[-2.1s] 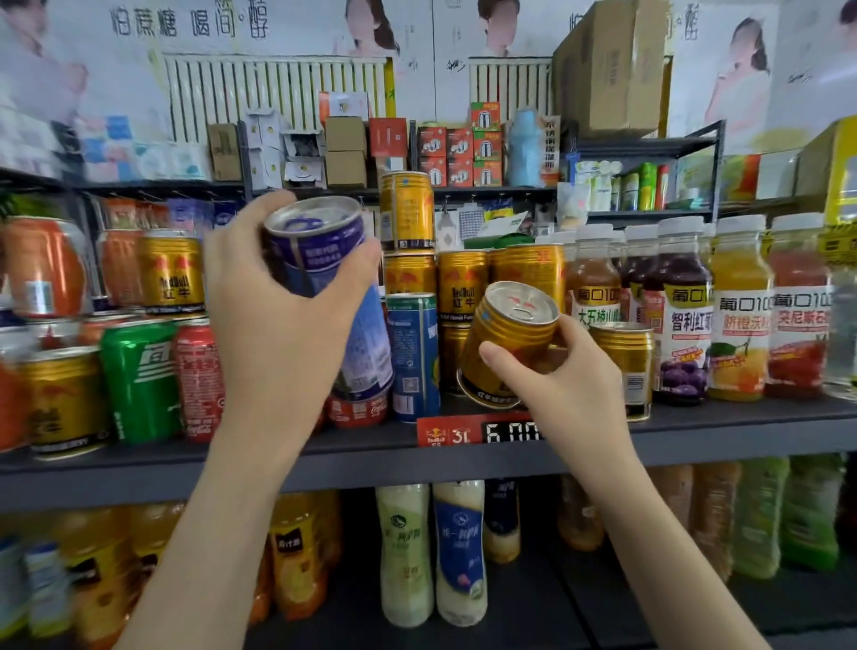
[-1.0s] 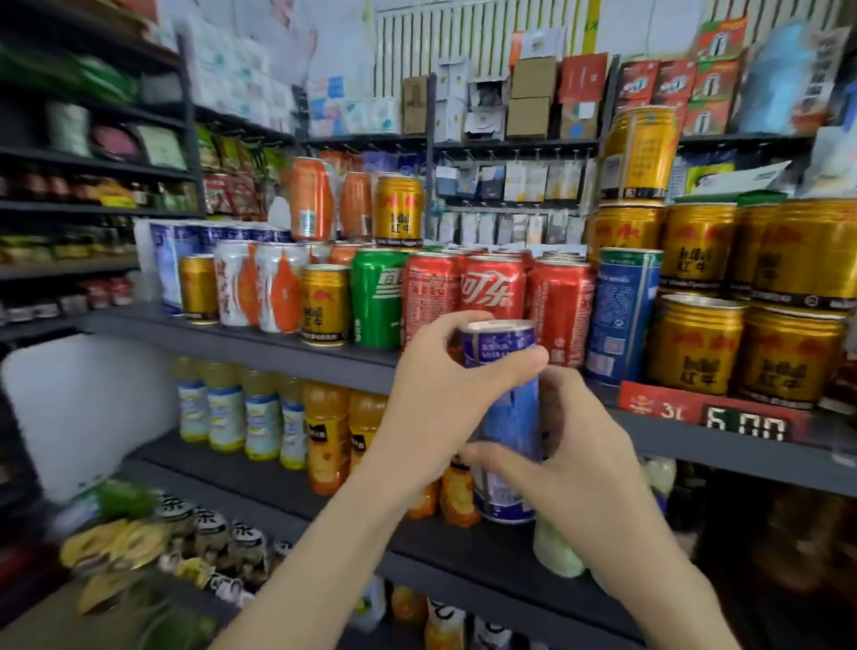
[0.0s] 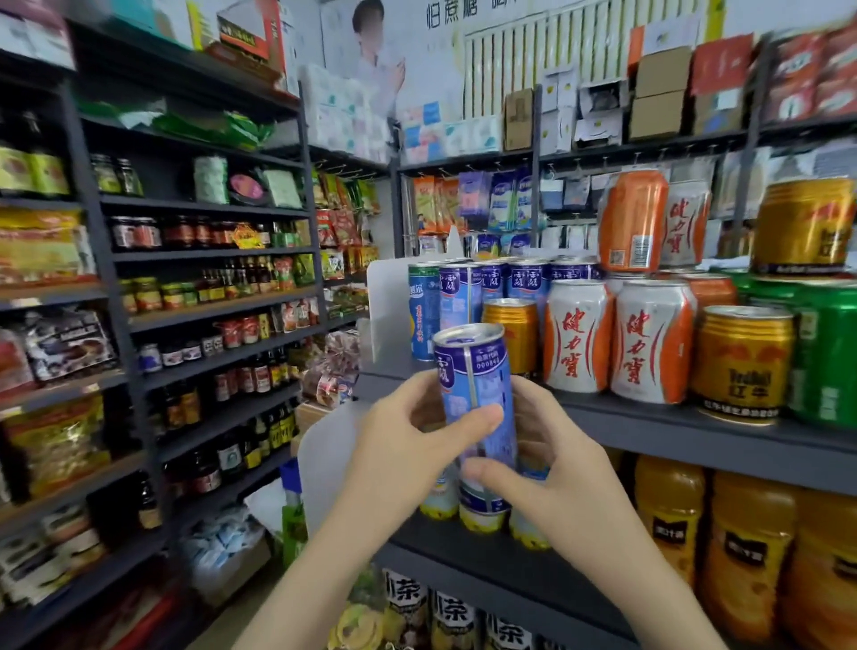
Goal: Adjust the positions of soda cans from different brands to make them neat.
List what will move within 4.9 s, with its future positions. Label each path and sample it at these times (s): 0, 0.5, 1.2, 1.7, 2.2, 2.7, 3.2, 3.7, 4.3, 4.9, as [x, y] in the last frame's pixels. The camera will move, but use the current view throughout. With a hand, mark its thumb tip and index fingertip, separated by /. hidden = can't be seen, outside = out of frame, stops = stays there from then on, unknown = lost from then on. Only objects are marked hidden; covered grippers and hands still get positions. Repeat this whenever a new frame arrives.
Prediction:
blue-purple almond drink can: [478, 415] [479, 389] [609, 358] [538, 336] [502, 326] [499, 319] stops
gold Red Bull can: [513, 335] [513, 335] [518, 327] [445, 327] [410, 350] [459, 379] [679, 426] outside outside outside
left hand: [507, 419]/[487, 380] [475, 384]/[461, 334] [530, 337]/[484, 285] [463, 344]/[406, 306] [401, 359]/[363, 312] [448, 398]/[413, 337] [725, 489]/[681, 383] outside outside outside
right hand: [460, 464]/[481, 379] [448, 415]/[468, 362] [556, 377]/[613, 331] [496, 348]/[540, 305] [475, 325]/[532, 288] [456, 337]/[474, 305] [633, 461]/[690, 367] outside unknown

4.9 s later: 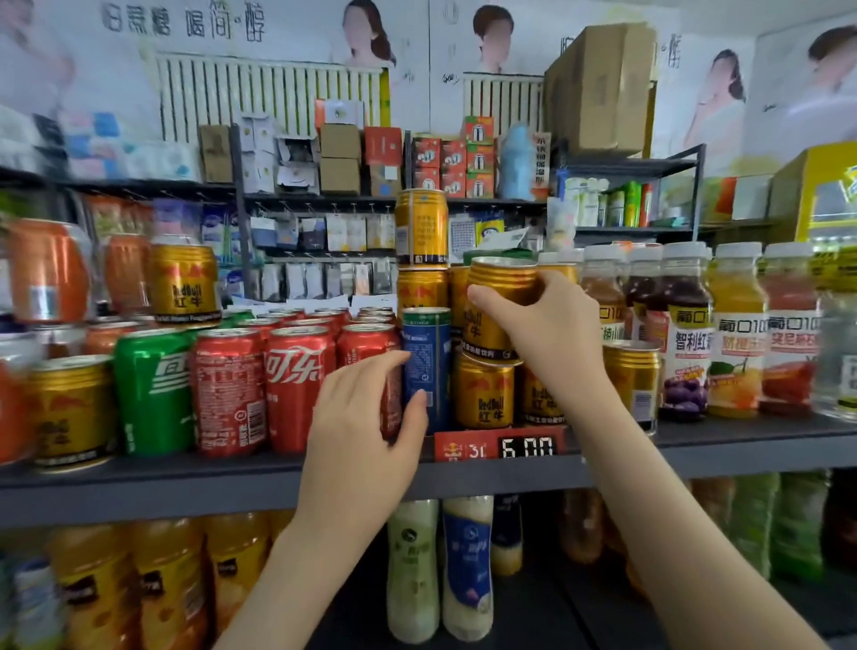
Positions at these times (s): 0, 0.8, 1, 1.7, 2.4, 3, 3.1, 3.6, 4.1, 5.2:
gold Red Bull can: [501, 308] [495, 303] [485, 298] stops
blue can with green rim: [426, 366] [426, 366] [426, 366] [427, 370] [430, 367] [362, 357] [351, 368] [7, 475] outside outside
left hand: [421, 391]/[409, 351] [416, 355]/[411, 307] [439, 326]/[423, 279] [458, 321]/[418, 319] [449, 329]/[430, 287] [393, 336]/[357, 264] [373, 342]/[337, 271] outside/[8, 410] outside outside
right hand: [472, 281]/[503, 291] [454, 285]/[513, 262] [458, 295]/[525, 248] [470, 321]/[501, 246] [477, 323]/[514, 274] [340, 385]/[355, 319] [327, 392]/[344, 321] outside outside outside

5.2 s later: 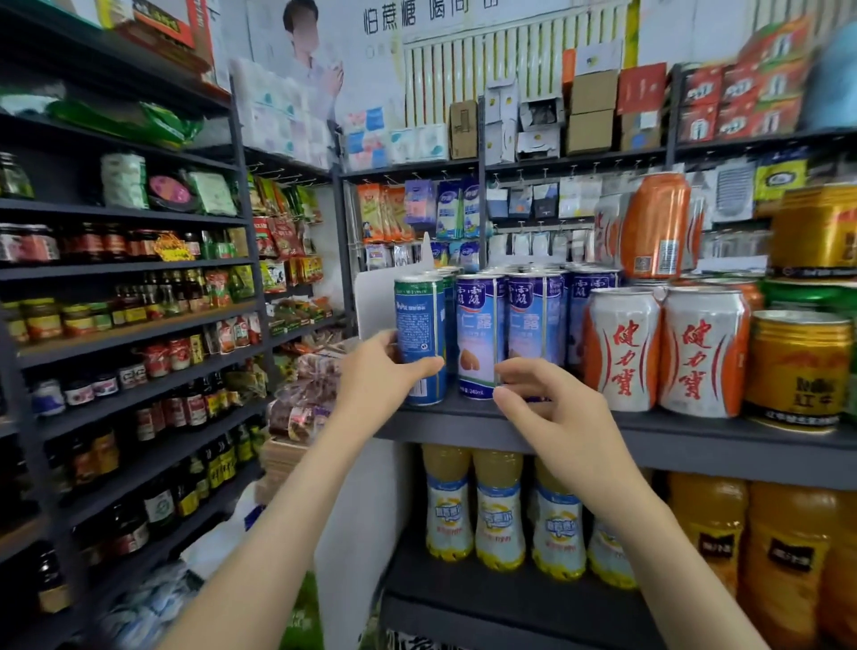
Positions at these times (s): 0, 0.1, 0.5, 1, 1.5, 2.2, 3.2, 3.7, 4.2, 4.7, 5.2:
gold Red Bull can: [797, 370] [797, 370] [797, 370] [797, 370] [789, 362] [830, 370] outside outside outside outside outside
left hand: [443, 359]/[422, 342] [446, 360]/[424, 339] [451, 349]/[398, 302] [656, 380]/[626, 326] [831, 397]/[785, 317] outside/[789, 339] outside outside outside outside outside
right hand: [496, 389]/[491, 366] [497, 393]/[493, 371] [529, 399]/[524, 376] [711, 376]/[713, 337] [805, 362]/[806, 319] [845, 389]/outside outside outside outside outside outside

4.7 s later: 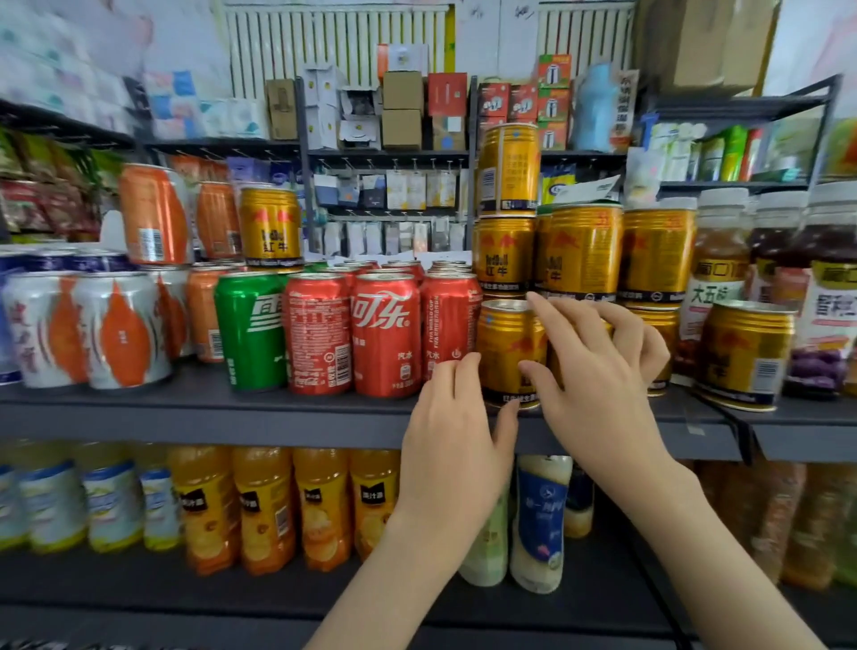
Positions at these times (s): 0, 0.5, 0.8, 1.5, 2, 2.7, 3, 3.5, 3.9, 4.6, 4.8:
gold Red Bull can: [270, 227] [270, 227] [270, 227] [266, 230] [272, 231] [296, 153] [627, 198] [768, 295] [780, 311] [775, 258] [764, 259]
left hand: [517, 397]/[481, 346] [383, 389]/[357, 331] [231, 354]/[208, 293] [140, 277]/[136, 248] [134, 276]/[135, 247] [247, 308]/[263, 271] [491, 341]/[475, 299] [581, 363]/[551, 310] [593, 364]/[557, 316] [569, 342]/[540, 301] [568, 338]/[536, 304]
right hand: [528, 363]/[543, 298] [399, 362]/[422, 279] [253, 349]/[276, 276] [192, 202]/[294, 177] [225, 221]/[267, 219] [238, 135]/[274, 113] [590, 176]/[625, 145] [743, 278]/[759, 263] [759, 291]/[773, 276] [749, 239]/[782, 215] [741, 243]/[771, 222]

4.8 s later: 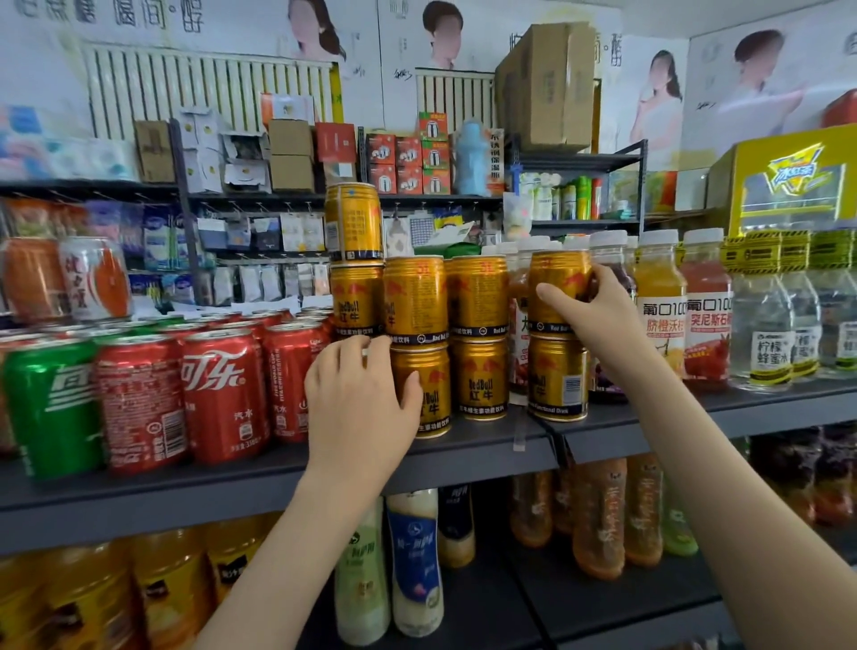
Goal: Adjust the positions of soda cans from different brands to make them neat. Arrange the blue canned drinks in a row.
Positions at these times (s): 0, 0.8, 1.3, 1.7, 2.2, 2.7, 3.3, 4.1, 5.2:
left hand: [410, 377]/[381, 347] [401, 380]/[366, 344] [372, 377]/[326, 334] [209, 455]/[164, 416] outside outside outside outside outside
right hand: [540, 282]/[564, 263] [523, 326]/[594, 278] [507, 343]/[540, 292] [325, 417]/[337, 358] outside outside outside outside outside

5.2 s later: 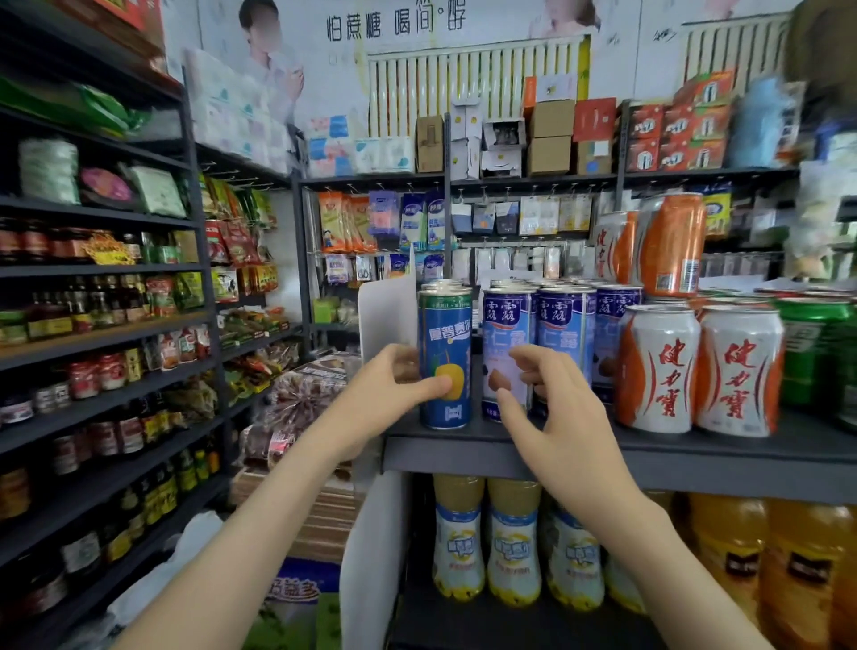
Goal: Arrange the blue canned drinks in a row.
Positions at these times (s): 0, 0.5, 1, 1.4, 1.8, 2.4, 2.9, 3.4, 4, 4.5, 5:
blue-purple almond drink can: [565, 344] [565, 344] [565, 344] [565, 344] [564, 359] [576, 357] [576, 359] [580, 357] hidden hidden hidden
blue can with green rim: [446, 358] [448, 356] [446, 358] [452, 390] stops
blue-purple almond drink can: [508, 352] [508, 352] [508, 352] [508, 352] [513, 359] [524, 359] [526, 361] [529, 368] [518, 348] stops
left hand: [465, 383]/[430, 358] [470, 383]/[446, 362] [457, 368]/[423, 327] [506, 299]/[510, 263] [525, 301]/[517, 286] [553, 301]/[535, 279] [554, 304]/[545, 268] [552, 312]/[541, 272] [709, 326]/[657, 300] [684, 331]/[664, 310] [710, 331]/[686, 288]
right hand: [497, 389]/[501, 350] [497, 387]/[505, 349] [541, 382]/[564, 331] [578, 314]/[572, 269] [540, 299]/[571, 290] [574, 313]/[575, 293] [560, 304]/[559, 281] [571, 300]/[571, 279] [786, 328]/[802, 271] [732, 358]/[760, 284] [739, 363]/[739, 293]

